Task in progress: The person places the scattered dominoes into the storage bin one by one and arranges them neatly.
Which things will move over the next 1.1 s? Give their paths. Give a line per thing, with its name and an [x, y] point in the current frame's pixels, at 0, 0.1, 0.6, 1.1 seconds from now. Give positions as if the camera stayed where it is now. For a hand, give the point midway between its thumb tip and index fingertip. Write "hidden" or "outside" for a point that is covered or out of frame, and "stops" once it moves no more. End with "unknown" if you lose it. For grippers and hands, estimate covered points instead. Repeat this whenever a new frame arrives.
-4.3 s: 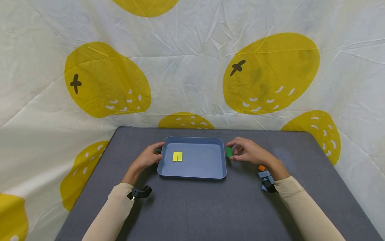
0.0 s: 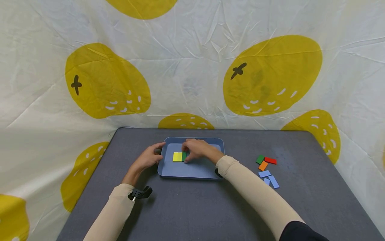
right hand: [187, 158] [187, 156] [195, 153] [209, 152]

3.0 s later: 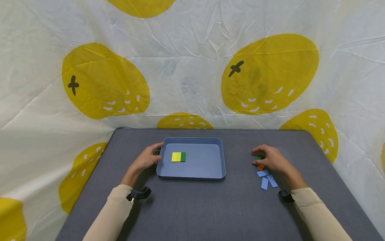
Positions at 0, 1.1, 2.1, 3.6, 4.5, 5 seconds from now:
green domino: [259, 159] [259, 158] [254, 157] [231, 148] [204, 147] [196, 149]
right hand: [258, 158] [262, 158] [258, 158] [234, 149] [207, 149] [199, 150]

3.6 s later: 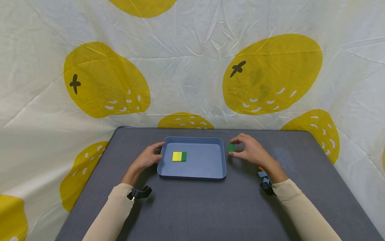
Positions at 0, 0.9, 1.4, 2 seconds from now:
green domino: [232, 148] [205, 147] [197, 148] [190, 152]
right hand: [234, 149] [208, 149] [200, 150] [193, 153]

